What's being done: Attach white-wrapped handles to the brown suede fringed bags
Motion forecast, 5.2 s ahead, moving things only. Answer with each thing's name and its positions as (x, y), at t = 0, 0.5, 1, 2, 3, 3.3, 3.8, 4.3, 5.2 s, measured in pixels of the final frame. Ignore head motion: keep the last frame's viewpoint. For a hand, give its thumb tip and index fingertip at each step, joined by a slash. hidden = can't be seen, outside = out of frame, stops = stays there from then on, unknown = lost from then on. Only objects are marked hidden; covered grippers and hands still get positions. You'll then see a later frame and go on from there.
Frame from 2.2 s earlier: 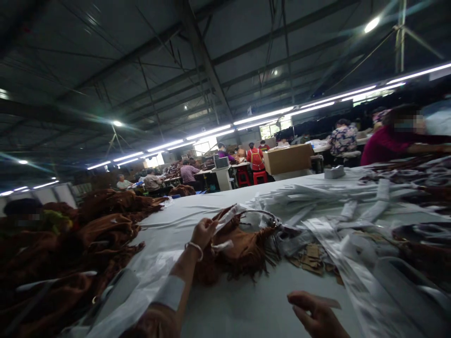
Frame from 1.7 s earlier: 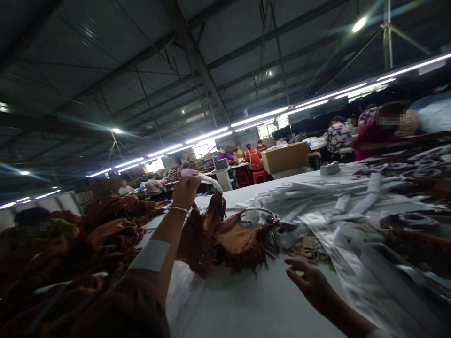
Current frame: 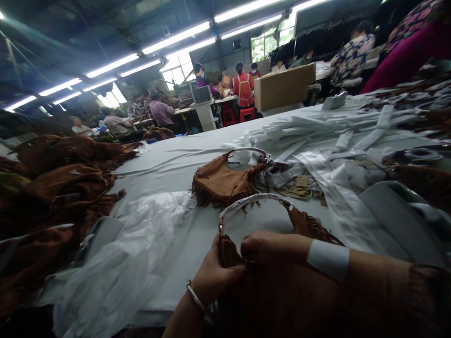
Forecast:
brown suede fringed bag with white-wrapped handle: (278, 291) (286, 296) (282, 299) (285, 298) (303, 262) (307, 254) (308, 258) (296, 290) (262, 296)
small hang tag with string: hidden hidden hidden hidden (294, 190) (292, 189) (308, 189) (293, 232) (233, 242)
left hand: (245, 269)/(233, 236) (249, 269)/(243, 240) (235, 254)/(234, 249) (241, 265)/(239, 260) unknown
right hand: (250, 261)/(248, 263) (237, 249)/(237, 247) (247, 254)/(243, 252) (255, 230)/(243, 214) (291, 189)/(291, 190) (291, 184)/(293, 185) (301, 158)/(305, 162) (295, 213)/(293, 217) (235, 249)/(232, 250)

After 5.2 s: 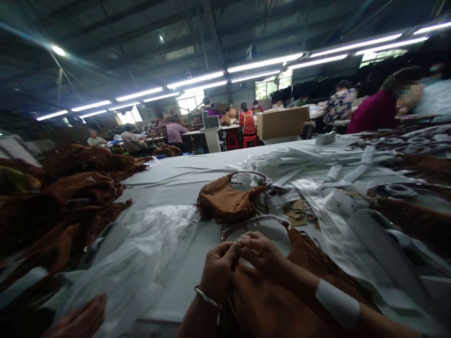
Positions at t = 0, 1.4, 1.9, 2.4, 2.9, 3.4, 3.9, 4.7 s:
small hang tag with string: (237, 246) (229, 242) (226, 255) (219, 262) (220, 263) (219, 261) (218, 262) (225, 251)
left hand: (242, 244)/(243, 252) (208, 229)/(208, 238) (214, 252)/(212, 254) (217, 253)/(213, 263) (215, 256)/(214, 266) (211, 251)/(211, 257) (215, 254)/(213, 264) (205, 249)/(206, 255)
right hand: (239, 251)/(236, 254) (236, 244)/(239, 248) (218, 247)/(220, 248) (216, 255)/(215, 259) (217, 257)/(217, 259) (216, 255)/(218, 259) (215, 257)/(217, 259) (220, 246)/(221, 250)

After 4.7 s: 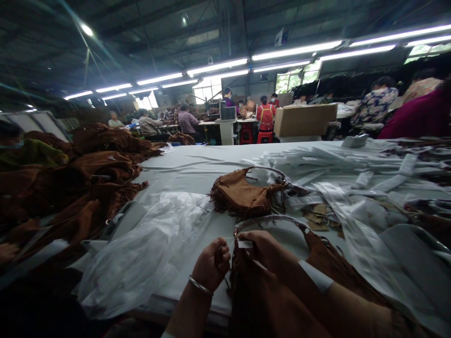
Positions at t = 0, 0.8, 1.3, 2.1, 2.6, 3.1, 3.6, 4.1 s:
brown suede fringed bag with white-wrapped handle: (275, 302) (275, 302) (279, 288) (336, 297) (357, 286) (342, 260) (344, 299) (337, 333)
coiled white-wrapped strap: hidden hidden (298, 190) (298, 190) (298, 190) (296, 183) (314, 232) (285, 243)
left hand: (224, 238)/(224, 245) (223, 232)/(220, 242) (242, 222)/(241, 213) (283, 213)/(283, 217) (285, 223)/(273, 230) (277, 220)/(266, 229) (290, 210)/(277, 223) (292, 242)/(282, 238)
right hand: (240, 238)/(239, 242) (262, 224)/(258, 215) (288, 220)/(286, 222) (295, 212)/(288, 209) (304, 218)/(301, 220) (299, 183)/(298, 179) (327, 244)/(315, 238) (285, 259)/(277, 257)

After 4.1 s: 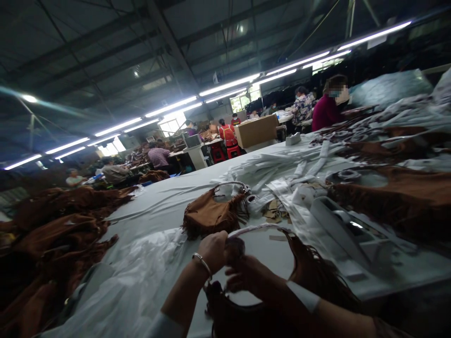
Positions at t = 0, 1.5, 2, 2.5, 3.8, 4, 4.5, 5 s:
brown suede fringed bag with white-wrapped handle: (282, 312) hidden hidden (328, 315) (315, 290) (315, 289) (317, 287) (322, 281)
coiled white-wrapped strap: (235, 250) hidden hidden (252, 246) (241, 246) (240, 246) (239, 250) (239, 250)
right hand: (231, 265)/(229, 265) (318, 208)/(312, 202) (363, 212)/(364, 211) (304, 234)/(296, 240) (245, 258)/(247, 262) (245, 247)/(245, 258) (241, 247)/(245, 257) (242, 252)/(245, 270)

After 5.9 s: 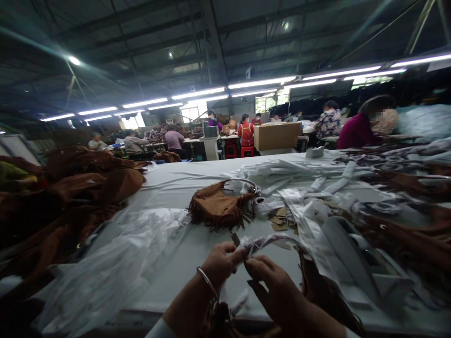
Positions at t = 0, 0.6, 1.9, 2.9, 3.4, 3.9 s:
brown suede fringed bag with white-wrapped handle: (317, 305) (291, 324) (290, 337) hidden hidden outside
coiled white-wrapped strap: (244, 247) (242, 254) (247, 263) hidden hidden hidden
left hand: (248, 249)/(242, 260) (254, 260)/(254, 268) (267, 271)/(259, 280) unknown
right hand: (252, 281)/(245, 269) (246, 259)/(245, 258) (255, 260)/(258, 271) (379, 235)/(374, 235) (405, 264)/(406, 274) (353, 293)/(358, 308)

